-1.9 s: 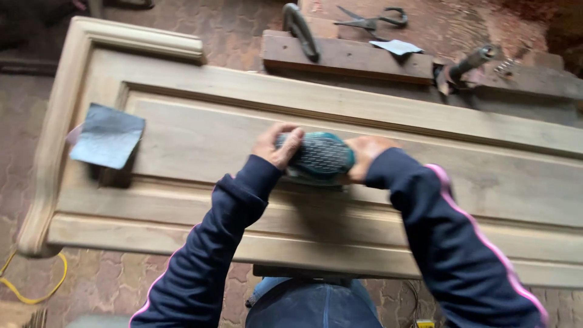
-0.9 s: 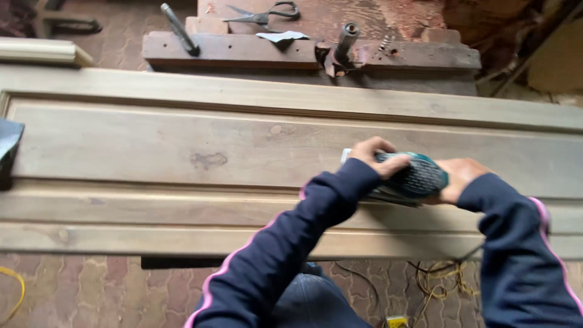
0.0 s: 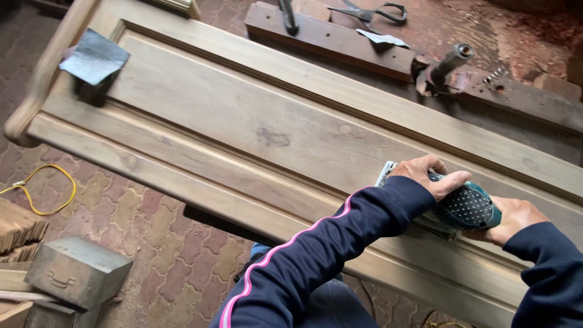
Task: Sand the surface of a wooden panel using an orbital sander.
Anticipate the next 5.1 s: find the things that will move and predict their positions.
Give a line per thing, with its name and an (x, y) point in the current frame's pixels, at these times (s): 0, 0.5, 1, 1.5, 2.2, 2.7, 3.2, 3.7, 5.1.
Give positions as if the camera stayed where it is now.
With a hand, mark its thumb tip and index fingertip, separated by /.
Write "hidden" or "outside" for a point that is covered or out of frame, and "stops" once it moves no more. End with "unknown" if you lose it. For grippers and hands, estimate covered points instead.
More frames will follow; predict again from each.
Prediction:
teal and black orbital sander: (455, 206) (396, 178) (337, 156) (290, 139) (208, 112) (412, 165) (576, 228) (556, 204) (390, 126)
left hand: (467, 178)/(442, 177) (393, 147)/(380, 151) (327, 123)/(321, 128) (277, 105)/(275, 110) (193, 75)/(194, 79) (410, 139)/(402, 134) outside/(569, 195) (582, 185)/(547, 172) (386, 98)/(369, 99)
right hand: (466, 234)/(470, 210) (409, 204)/(414, 183) (353, 184)/(357, 158) (311, 166)/(317, 142) (239, 135)/(247, 121) (428, 199)/(428, 176) (581, 260)/(578, 227) (564, 232)/(563, 208) (406, 153)/(404, 126)

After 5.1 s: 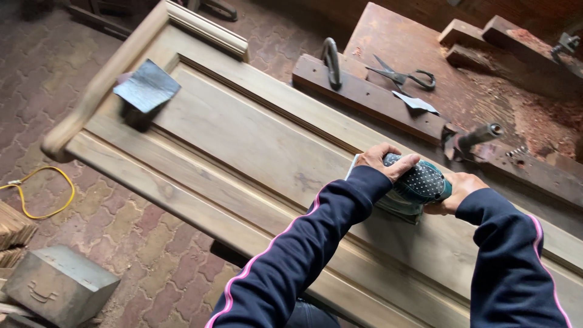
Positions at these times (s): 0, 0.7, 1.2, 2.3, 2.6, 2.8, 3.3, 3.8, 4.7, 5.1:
teal and black orbital sander: (414, 183) (331, 143) (276, 118) (380, 195) (476, 248) (490, 254) (466, 233) (417, 200) (296, 129) (246, 103)
left hand: (417, 160)/(397, 156) (325, 116)/(318, 118) (265, 87)/(263, 91) (377, 177)/(374, 163) (477, 236)/(465, 210) (498, 247)/(483, 220) (471, 219)/(452, 196) (413, 178)/(398, 167) (282, 101)/(279, 100) (228, 73)/(228, 76)
right hand: (426, 210)/(425, 183) (348, 172)/(353, 157) (294, 144)/(303, 128) (390, 228)/(397, 203) (479, 283)/(489, 252) (498, 290)/(506, 261) (476, 268)/(484, 249) (427, 232)/(437, 212) (311, 155)/(320, 145) (266, 128)/(276, 113)

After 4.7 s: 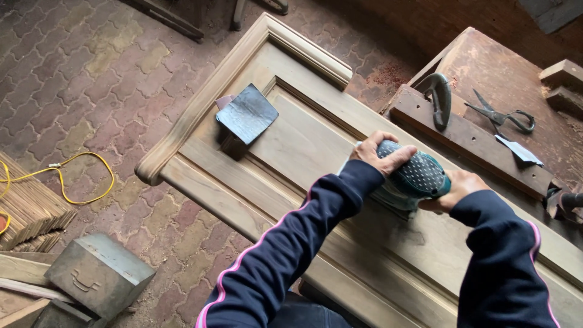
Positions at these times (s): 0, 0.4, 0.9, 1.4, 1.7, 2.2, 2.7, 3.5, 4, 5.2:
teal and black orbital sander: (409, 176) (355, 140) (333, 133) (527, 291) (553, 322) (527, 296) (466, 253) (364, 191) (317, 163) outside
left hand: (413, 153)/(395, 143) (350, 111)/(339, 109) (325, 100)/(318, 100) (540, 292)/(522, 253) outside/(539, 276) (552, 294)/(506, 259) (473, 243)/(444, 223) (355, 165)/(347, 163) (294, 130)/(297, 130) outside
right hand: (419, 204)/(426, 191) (372, 170)/(380, 151) (353, 165)/(362, 148) (528, 323)/(538, 299) outside (530, 327)/(541, 306) (473, 281)/(484, 258) (380, 221)/(387, 201) (339, 194)/(343, 176) outside

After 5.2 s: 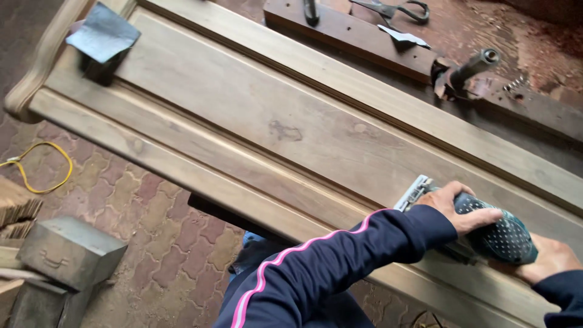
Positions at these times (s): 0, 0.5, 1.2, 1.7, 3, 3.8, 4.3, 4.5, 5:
teal and black orbital sander: (487, 233) (440, 205) (345, 161) (275, 125) (489, 208) outside (582, 221) (554, 203) (484, 168)
left hand: (495, 217)/(467, 196) (440, 184)/(420, 172) (332, 135)/(326, 132) (257, 96)/(257, 97) (481, 190)/(473, 175) outside outside/(560, 188) outside/(531, 171) (496, 149)/(461, 138)
right hand: (498, 264)/(508, 242) (454, 236)/(464, 214) (360, 188)/(369, 167) (294, 154)/(305, 134) (510, 246)/(509, 214) outside outside (560, 232)/(564, 211) (497, 192)/(502, 179)

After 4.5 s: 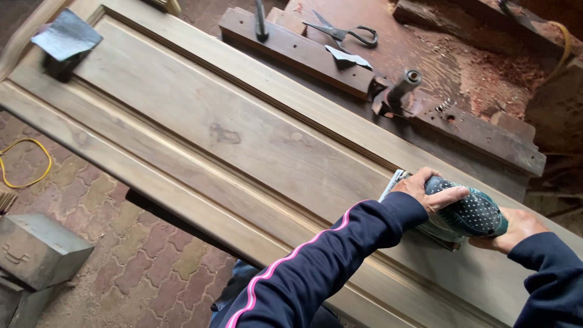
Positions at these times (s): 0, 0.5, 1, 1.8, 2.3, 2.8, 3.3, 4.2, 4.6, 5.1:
teal and black orbital sander: (460, 211) (394, 173) (322, 136) (230, 94) (173, 63) (138, 47) (108, 33) (243, 136) (400, 234) (395, 224)
square blue-grey sandpaper sheet: (67, 36) (67, 36) (67, 36) (67, 36) (67, 36) (93, 48) (30, 51) (25, 70) stops
left hand: (463, 196)/(437, 179) (385, 151)/(372, 143) (314, 115)/(292, 93) (205, 68)/(196, 56) (142, 33)/(140, 28) (93, 84)/(93, 49) (36, 71)/(26, 52) (221, 110)/(227, 99) (386, 210)/(381, 190) (384, 188)/(369, 186)
right hand: (473, 243)/(479, 223) (411, 199)/(419, 188) (341, 161)/(347, 134) (253, 119)/(262, 102) (194, 91)/(206, 78) (154, 69)/(165, 58) (125, 54)/(137, 43) (255, 163)/(268, 138) (417, 271)/(430, 244) (408, 258)/(423, 242)

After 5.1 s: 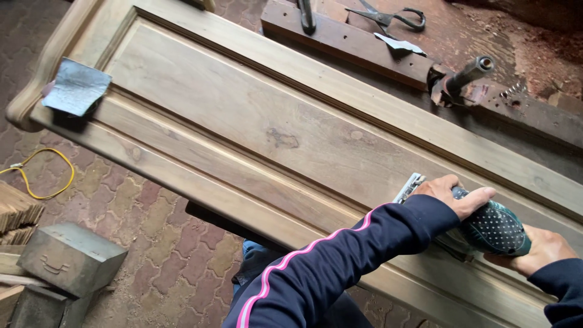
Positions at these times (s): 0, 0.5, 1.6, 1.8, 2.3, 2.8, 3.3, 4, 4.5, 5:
teal and black orbital sander: (483, 226) (425, 196) (260, 120) (233, 107) (173, 83) (140, 75) (276, 111) (532, 214) (506, 194) (445, 156)
left hand: (491, 196)/(453, 188) (418, 161)/(395, 174) (230, 76)/(235, 99) (204, 64)/(209, 89) (141, 35)/(149, 66) (121, 52)/(126, 48) (260, 67)/(264, 80) (541, 192)/(516, 182) (519, 173)/(489, 165) (448, 129)/(429, 128)
right hand: (492, 259)/(503, 240) (437, 226)/(446, 205) (280, 148)/(289, 126) (251, 136)/(261, 114) (191, 109)/(203, 90) (147, 93)/(162, 76) (298, 142)/(300, 116) (538, 247)/(544, 223) (515, 227)/(519, 206) (459, 187)/(463, 168)

